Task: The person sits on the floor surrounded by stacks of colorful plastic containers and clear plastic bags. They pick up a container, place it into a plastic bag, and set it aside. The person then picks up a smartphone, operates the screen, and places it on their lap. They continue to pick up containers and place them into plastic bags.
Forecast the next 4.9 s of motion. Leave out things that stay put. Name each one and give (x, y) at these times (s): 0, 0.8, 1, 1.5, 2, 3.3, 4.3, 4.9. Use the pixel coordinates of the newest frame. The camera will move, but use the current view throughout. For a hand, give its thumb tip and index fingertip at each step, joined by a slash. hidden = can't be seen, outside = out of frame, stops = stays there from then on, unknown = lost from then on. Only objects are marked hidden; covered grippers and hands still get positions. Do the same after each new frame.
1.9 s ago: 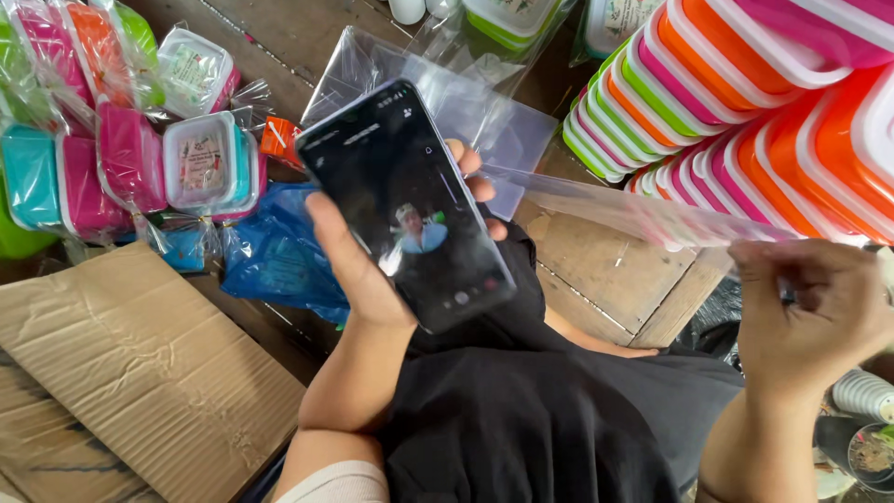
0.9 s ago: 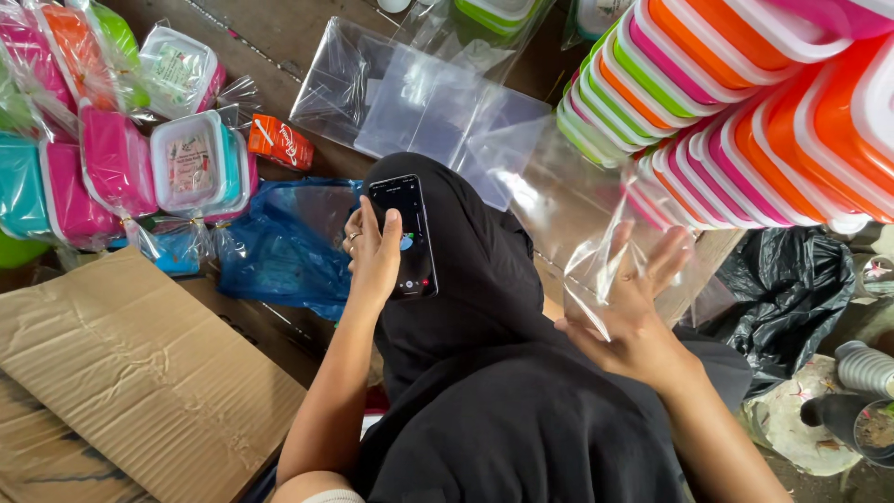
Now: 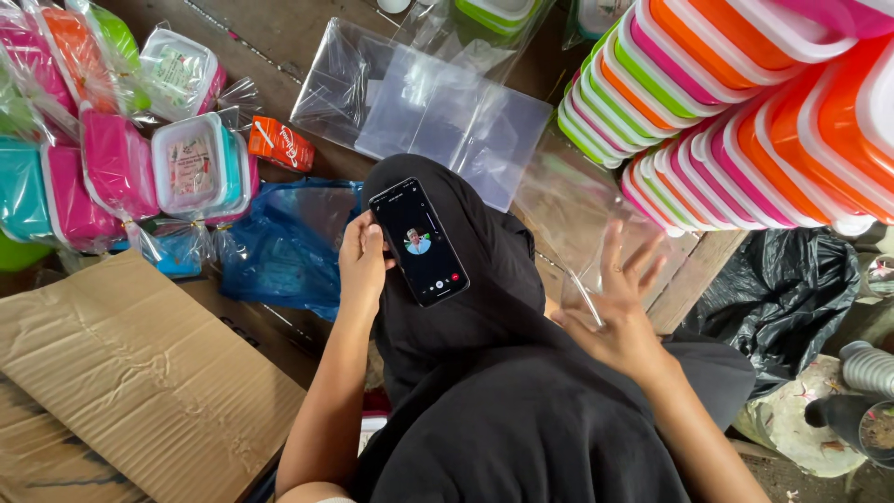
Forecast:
black smartphone: (419, 242) (421, 248) (422, 275) (391, 298) (347, 284) (323, 278) (560, 329) (521, 268)
clear plastic bag: (594, 238) (655, 233) (658, 233) (655, 235) (655, 223) (662, 214) (727, 264) (721, 255)
left hand: (373, 229)/(376, 219) (363, 221)/(368, 226) (334, 228)/(342, 222) (296, 227)/(403, 193) (252, 225)/(403, 155) (203, 243)/(360, 162) (435, 218)/(676, 185) (416, 189)/(584, 143)
right hand: (563, 308)/(580, 310) (697, 291)/(738, 206) (731, 296)/(740, 260) (690, 299)/(698, 307) (755, 307)/(737, 282) (783, 314)/(761, 261) (636, 160)/(679, 240) (834, 328)/(733, 247)

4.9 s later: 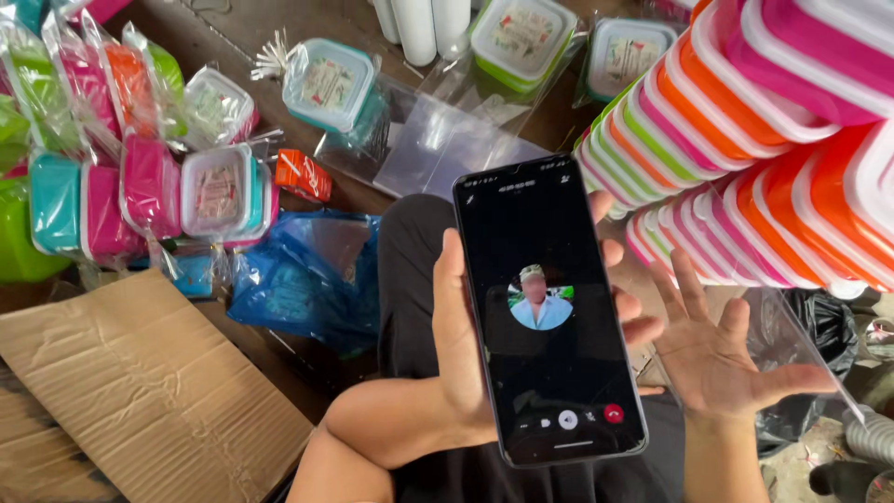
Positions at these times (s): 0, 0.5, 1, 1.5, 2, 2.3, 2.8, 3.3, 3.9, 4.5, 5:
black smartphone: (546, 307) (534, 281) (505, 309) (496, 300) (474, 309) (463, 322) (467, 328) (467, 335) (446, 334) (447, 328) (452, 322)
clear plastic bag: (726, 307) (729, 304) (710, 295) (698, 277) (699, 264) (695, 264) (668, 268) (666, 270) (648, 269) (652, 273) (616, 324)
left hand: (455, 230)/(606, 199) (425, 225)/(563, 183) (395, 240)/(556, 190) (369, 251)/(542, 187) (339, 298)/(511, 198) (346, 319)/(494, 218) (339, 330)/(499, 226) (311, 363)/(488, 231) (299, 360)/(469, 229) (311, 341)/(469, 217) (308, 336)/(468, 217)
right hand: (834, 382)/(739, 300) (853, 409)/(760, 272) (843, 401)/(755, 309) (869, 412)/(755, 246) (860, 403)/(751, 252) (850, 399)/(747, 260) (823, 391)/(726, 274) (842, 393)/(715, 285) (834, 364)/(709, 288) (803, 376)/(679, 293) (643, 325)/(596, 314)

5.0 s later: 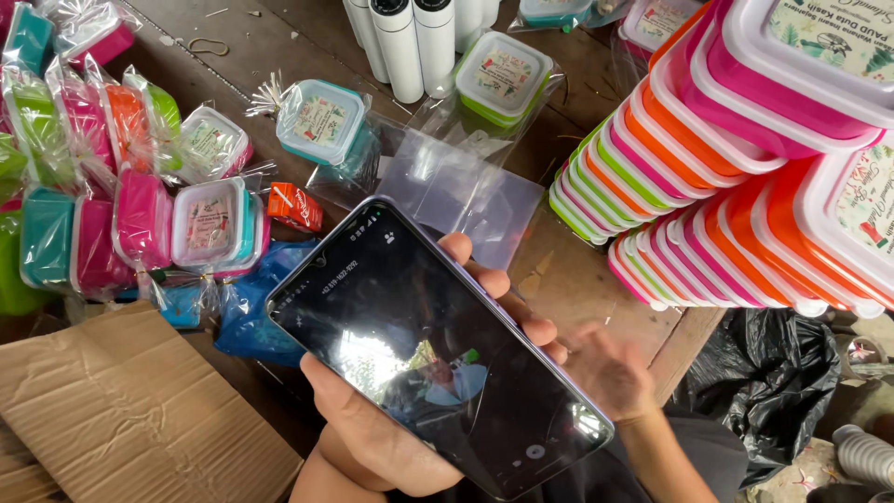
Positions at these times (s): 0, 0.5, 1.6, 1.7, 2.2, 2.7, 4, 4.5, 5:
black smartphone: (437, 349) (432, 351) (446, 334) (439, 332) (438, 332) (402, 274) (419, 293) stops
clear plastic bag: (601, 349) (573, 342) (549, 344) (548, 346) (574, 372) (583, 369) (596, 241) (538, 242) (540, 262)
left hand: (301, 366)/(453, 250) (286, 371)/(443, 255) (303, 355)/(441, 243) (301, 354)/(438, 240) (310, 328)/(452, 231) (353, 251)/(374, 246) (567, 287)/(560, 287) (504, 277)/(498, 271) (512, 302)/(506, 303)
right hand: (627, 350)/(581, 340) (542, 359)/(577, 283) (549, 341)/(561, 315) (544, 357)/(555, 334) (572, 418)/(580, 422) (594, 445)/(607, 373) (607, 362)/(587, 316) unknown

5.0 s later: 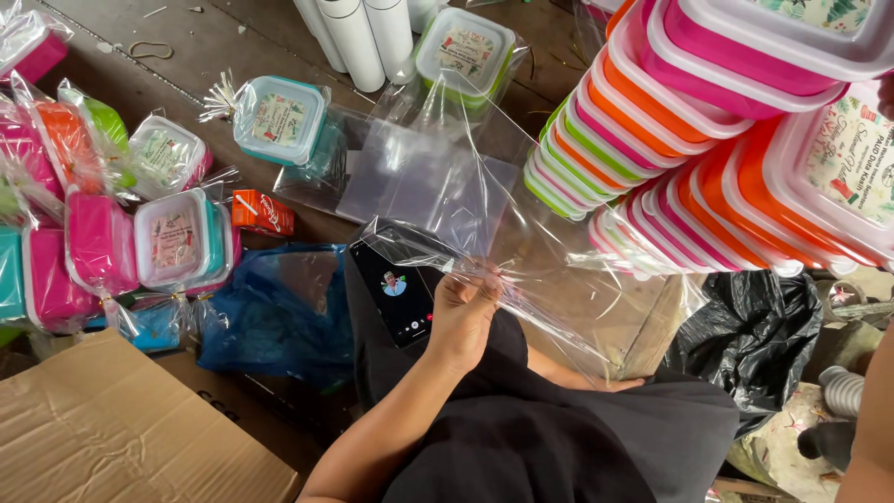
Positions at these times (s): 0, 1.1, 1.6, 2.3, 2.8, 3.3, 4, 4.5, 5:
clear plastic bag: (524, 238) (514, 224) (452, 190) (488, 159) (565, 175) (651, 239) (663, 247) (601, 281) (544, 297)
pink container with white labeled lid: (793, 14) (796, 8) (801, 126) (809, 318) (715, 337) (686, 320) (687, 364) (613, 349) (549, 291)
left hand: (499, 282)/(493, 283) (492, 270)/(485, 265) (432, 226)/(442, 225) (486, 213)/(487, 217) (540, 265)/(546, 201) (610, 322)/(527, 205) (597, 346)/(525, 202) (550, 410)/(478, 250) (506, 356)/(478, 300)
right hand: outside/(843, 47) (872, 29)/(867, 59) unknown

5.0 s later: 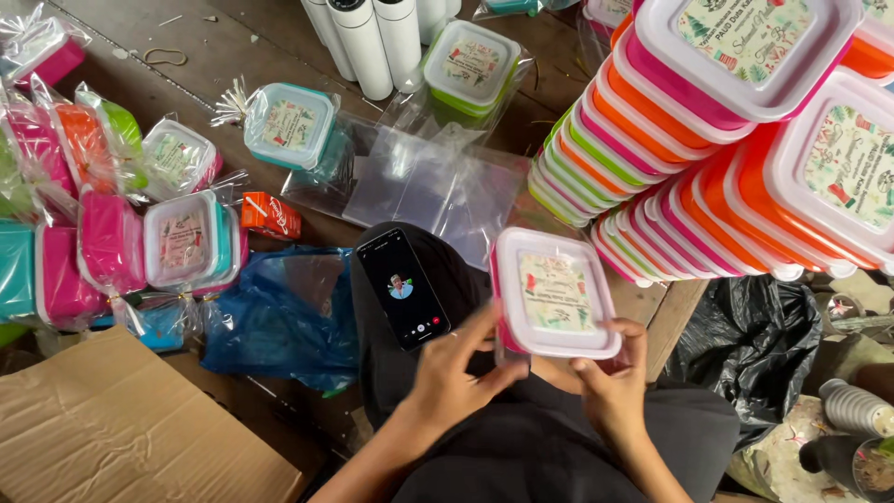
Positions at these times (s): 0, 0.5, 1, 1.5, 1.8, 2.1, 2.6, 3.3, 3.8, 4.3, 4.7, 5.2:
clear plastic bag: (548, 300) (592, 321) (570, 307) (573, 313) (591, 306) (601, 311) (651, 313) (732, 379) (660, 351) (702, 382) (677, 324) (599, 287)
pink container with white labeled lid: (553, 293) (610, 331) (571, 295) (568, 297) (589, 301) (597, 301) (621, 303) (706, 380) (627, 333) (669, 372) (625, 296) (570, 241)
left hand: (510, 358)/(483, 301) (521, 344)/(517, 337) (554, 318)/(543, 301) (561, 349)/(541, 311) (588, 357)/(572, 312) (598, 359)/(583, 311) (627, 377)/(640, 357) (551, 311)/(547, 304) (565, 338)/(559, 328) (532, 316)/(538, 315) (589, 407)/(602, 397) (549, 276)/(566, 274)
right hand: (576, 365)/(610, 329) (643, 397)/(679, 357) (628, 364)/(666, 365) (652, 349)/(614, 349) (668, 374)/(649, 359) (677, 363)/(668, 351) (681, 349)/(687, 347) (803, 430)/(805, 414) (734, 405)/(731, 385) (779, 423)/(784, 409) (762, 305)/(773, 297) (646, 325)/(650, 311)

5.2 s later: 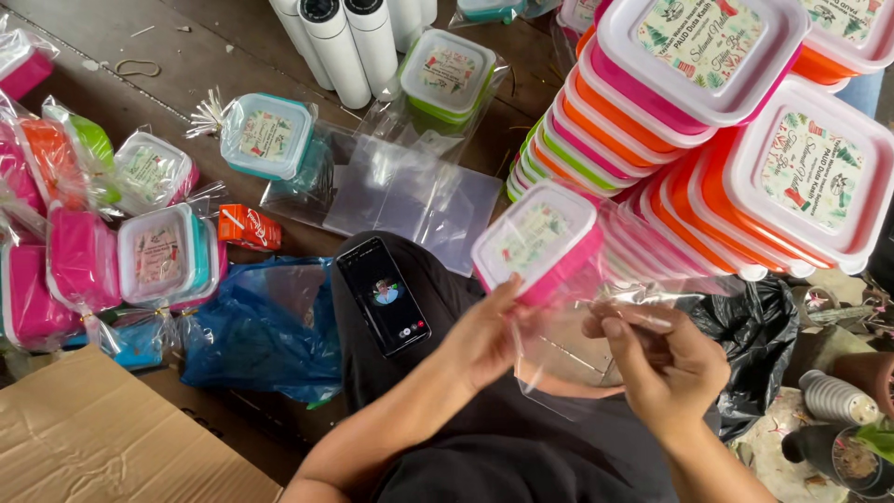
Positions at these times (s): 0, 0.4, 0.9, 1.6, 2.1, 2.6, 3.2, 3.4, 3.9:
black smartphone: (384, 295) (384, 295) (384, 295) (384, 295) (349, 298) (360, 249) (412, 256) (442, 247) (534, 208)
clear plastic bag: (566, 286) (442, 188) (441, 94) (416, 130) stops
pink container with white labeled lid: (538, 243) (421, 136) (454, 61) (431, 84) stops
left hand: (521, 277)/(539, 275) (415, 202)/(401, 186) (415, 87)/(407, 63) (306, 248)/(317, 266) (347, 287)/(346, 275) (380, 254)/(358, 213) (409, 244)/(416, 194) (402, 240)/(432, 197) (400, 249)/(418, 218)
right hand: (610, 322)/(613, 308) (585, 340)/(568, 325) (582, 370)/(569, 361) (478, 314)/(465, 303) (409, 301)/(403, 280) (436, 269)/(431, 233) (485, 303)/(458, 224) (503, 315)/(479, 205) (532, 290)/(571, 180)

